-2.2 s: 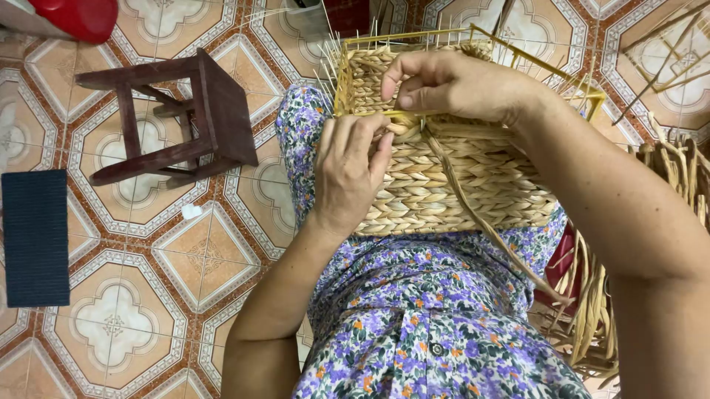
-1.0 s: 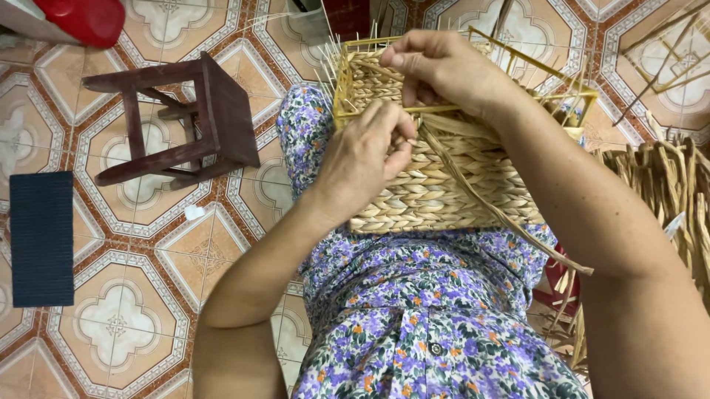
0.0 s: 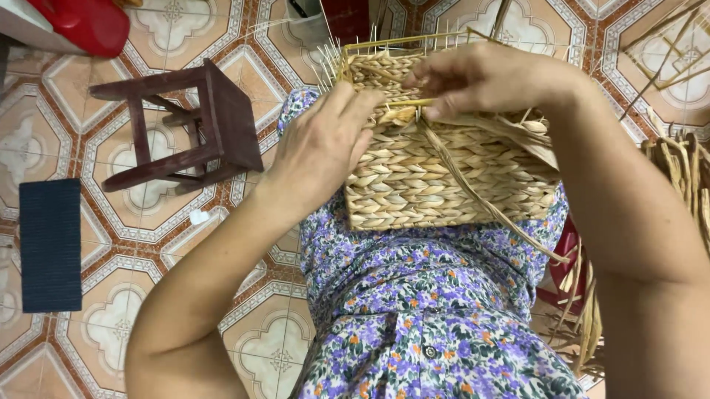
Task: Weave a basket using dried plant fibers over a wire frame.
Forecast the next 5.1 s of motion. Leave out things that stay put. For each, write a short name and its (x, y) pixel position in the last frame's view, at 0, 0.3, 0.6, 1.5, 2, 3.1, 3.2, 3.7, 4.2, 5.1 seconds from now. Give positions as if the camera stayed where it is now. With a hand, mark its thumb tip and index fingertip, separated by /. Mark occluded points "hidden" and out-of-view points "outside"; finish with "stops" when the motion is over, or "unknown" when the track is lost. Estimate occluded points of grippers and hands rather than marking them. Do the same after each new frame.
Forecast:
long dried fiber strand: (394, 115) (412, 122) (409, 118) (348, 177) (314, 221) (382, 156) (370, 178) (397, 146) (278, 190) (299, 120)
short dried fiber strand: (479, 199) (479, 199) (479, 199) (479, 199) (476, 200) (307, 148) (303, 142) (309, 138) (303, 134) (268, 174)
left hand: (369, 131)/(372, 99) (405, 132)/(401, 119) (391, 126)/(384, 120) (317, 231)/(302, 228) (239, 287)/(262, 249) (381, 136)/(370, 121) (355, 134)/(350, 132) (419, 155)/(385, 147) (384, 135)/(373, 125) (373, 110)/(369, 71)
right hand: (429, 114)/(410, 78) (442, 113)/(435, 95) (430, 113)/(414, 87) (466, 43)/(458, 38) (465, 143)/(437, 125) (406, 129)/(407, 118) (409, 118)/(416, 119) (404, 116)/(406, 111) (419, 96)/(417, 91) (396, 120)/(402, 107)

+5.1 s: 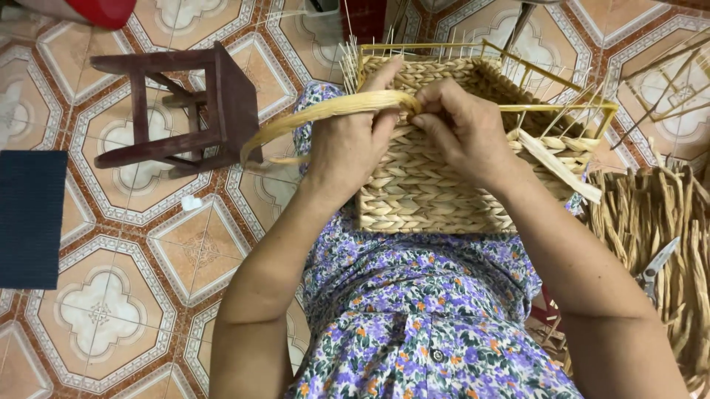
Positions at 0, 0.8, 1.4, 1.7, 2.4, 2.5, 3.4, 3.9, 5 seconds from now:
long dried fiber strand: (316, 112) (376, 199) (369, 160) hidden hidden hidden (343, 153) stops
short dried fiber strand: (286, 161) (326, 144) (352, 133) (362, 139) (354, 115) (321, 114) (326, 99) stops
left hand: (397, 107)/(397, 68) (408, 152)/(412, 142) (360, 153)/(335, 112) (342, 150)/(341, 154) (397, 152)/(396, 148) (380, 144)/(382, 136) (244, 144)/(243, 134) (259, 150)/(259, 145) (278, 140)/(276, 129)
right hand: (416, 120)/(424, 107) (401, 113)/(397, 108) (404, 104)/(414, 100) (398, 131)/(401, 116) (399, 117)/(399, 109) (390, 125)/(387, 114) outside/(703, 176) (651, 245)/(656, 238) outside/(686, 233)

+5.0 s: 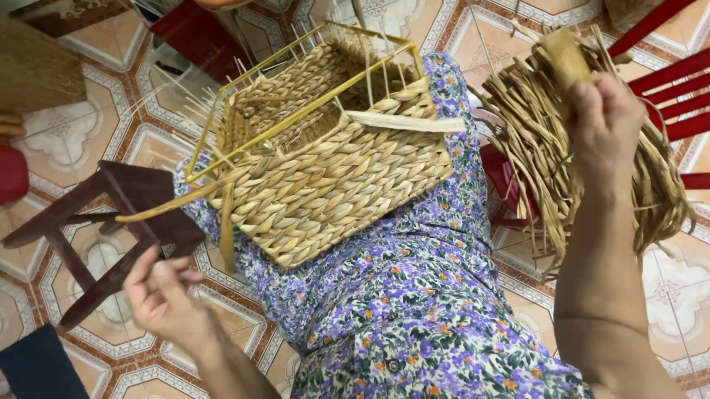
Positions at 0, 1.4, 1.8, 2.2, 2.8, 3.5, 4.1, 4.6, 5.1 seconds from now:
woven basket on yellow wire frame: (327, 146) (327, 146) (327, 146) (327, 146) (327, 146) (317, 145) (313, 146) (300, 154) (293, 161)
long dried fiber strand: (226, 224) (226, 224) (226, 224) (226, 224) (226, 224) (248, 220) hidden hidden (137, 327)
short dried fiber strand: (177, 202) (177, 202) (177, 202) (177, 202) (177, 202) (153, 213) (143, 186) (164, 212) (112, 216)
wide pale dried fiber strand: (568, 61) (456, 195) (421, 389) (314, 387) (116, 383) (115, 305) (98, 298) (137, 274) (96, 190)
left hand: (160, 262)/(152, 253) (371, 319)/(349, 317) outside outside (200, 333)/(199, 319) (221, 203)/(213, 198) (237, 190)/(220, 192) (222, 228)/(203, 194) (230, 223)/(179, 212)
right hand: (582, 79)/(565, 97) (405, 280)/(408, 277) (518, 332)/(487, 325) (530, 283)/(527, 273) (309, 245)/(297, 230) (249, 187)/(249, 181) (244, 206)/(243, 204) (204, 174)/(211, 172) (210, 193)/(199, 187)

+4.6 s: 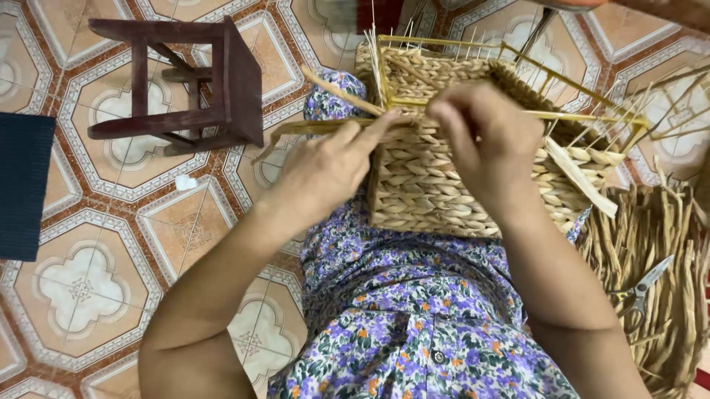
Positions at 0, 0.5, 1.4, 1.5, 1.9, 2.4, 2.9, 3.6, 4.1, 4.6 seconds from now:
long dried fiber strand: hidden (248, 167) (358, 176) (358, 179) (361, 177) (356, 185) (356, 185) (356, 185) (370, 154) (442, 165)
short dried fiber strand: (344, 94) (320, 63) hidden hidden hidden (378, 148) (426, 197) (274, 123) (331, 118) hidden
wide pale dried fiber strand: (311, 127) (378, 37) (330, 37) (336, 38) (341, 60) (350, 119) (357, 172) (357, 172) (367, 149) (421, 162)
left hand: (370, 145)/(390, 107) (402, 149)/(389, 107) (382, 109)/(382, 109) (384, 112)/(384, 107) (392, 109)/(395, 108) (380, 106)/(379, 95) (368, 101)/(364, 90) (198, 112)/(228, 108) (383, 173)/(367, 121) (382, 112)/(379, 107)
right hand: (434, 95)/(443, 99) (398, 112)/(403, 100) (393, 157)/(406, 108) (389, 158)/(406, 106) (395, 143)/(412, 109) (520, 93)/(496, 93) (531, 97)/(506, 99) (505, 96)/(493, 92) (398, 102)/(389, 64) (385, 114)/(382, 87)

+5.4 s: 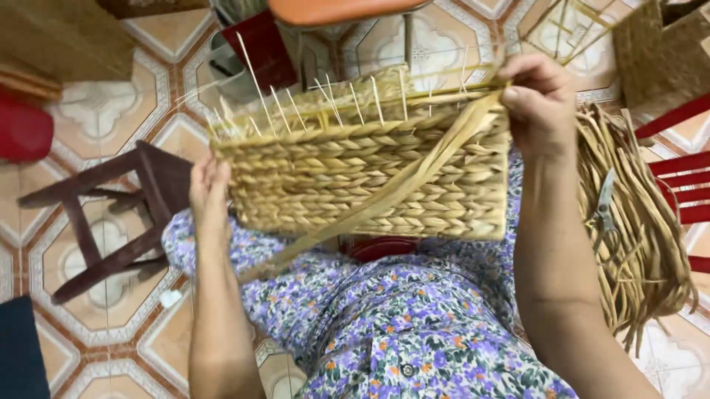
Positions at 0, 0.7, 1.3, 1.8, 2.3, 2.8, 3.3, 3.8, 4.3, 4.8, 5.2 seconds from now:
woven basket on yellow wire frame: (366, 161) (361, 165) (359, 160) (371, 163) (358, 156) (353, 166) (348, 165) (350, 164) (350, 162) (345, 163) (343, 166)
long dried fiber strand: (427, 172) (407, 197) (422, 165) (421, 187) (422, 196) (428, 201) (431, 198) (433, 199) (393, 240) (359, 132) (409, 137)
wide pale dried fiber strand: (372, 205) (384, 207) (448, 105) (341, 127) (342, 140) (376, 129) (332, 126) (331, 176) (318, 172) (310, 157) (312, 179)
left hand: (228, 165)/(216, 151) (295, 165)/(268, 141) (425, 120)/(425, 114) (293, 129)/(277, 132) (284, 147)/(272, 155) (362, 169)/(363, 160) (461, 124)/(453, 124) (410, 139)/(397, 150) (432, 151)/(438, 129) (484, 158)/(472, 146) (447, 105)/(443, 109)
right hand: (508, 92)/(510, 81) (469, 113)/(464, 99) (469, 115)/(465, 96) (471, 115)/(472, 106) (460, 127)/(463, 117) (463, 120)/(467, 109) (475, 116)/(474, 107) (467, 115)/(465, 115) (489, 108)/(484, 107) (451, 112)/(456, 107) (464, 109)/(465, 103)

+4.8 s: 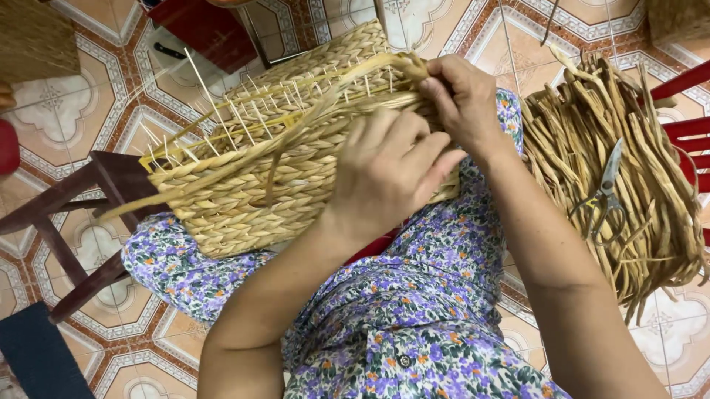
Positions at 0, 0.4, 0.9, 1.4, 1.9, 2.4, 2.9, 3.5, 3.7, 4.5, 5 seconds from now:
long dried fiber strand: (316, 113) (377, 112) (381, 147) (265, 201) (262, 177) (259, 156) (368, 166) (234, 153) (211, 147) (281, 103) (249, 135)
wide pale dried fiber strand: (255, 153) (268, 173) (281, 203) (260, 197) (212, 114) (202, 85) (253, 172) (252, 167) (237, 156) (259, 190) (262, 196)
left hand: (448, 141)/(433, 127) (417, 70)/(414, 75) (370, 112)/(369, 107) (369, 121)/(392, 84) (404, 118)/(392, 106) (413, 103)/(398, 111) (367, 129)/(346, 137) (368, 102)/(374, 87) (352, 116)/(341, 111) (391, 130)/(393, 125) (355, 136)/(335, 103)
right hand: (423, 77)/(429, 71) (440, 71)/(440, 64) (426, 84)/(427, 83) (455, 60)/(448, 66) (409, 87)/(419, 77) (423, 81)/(417, 78) (408, 93)/(409, 92) (433, 59)/(425, 61) (385, 111)/(381, 95) (390, 91)/(384, 91) (390, 90)/(391, 81)

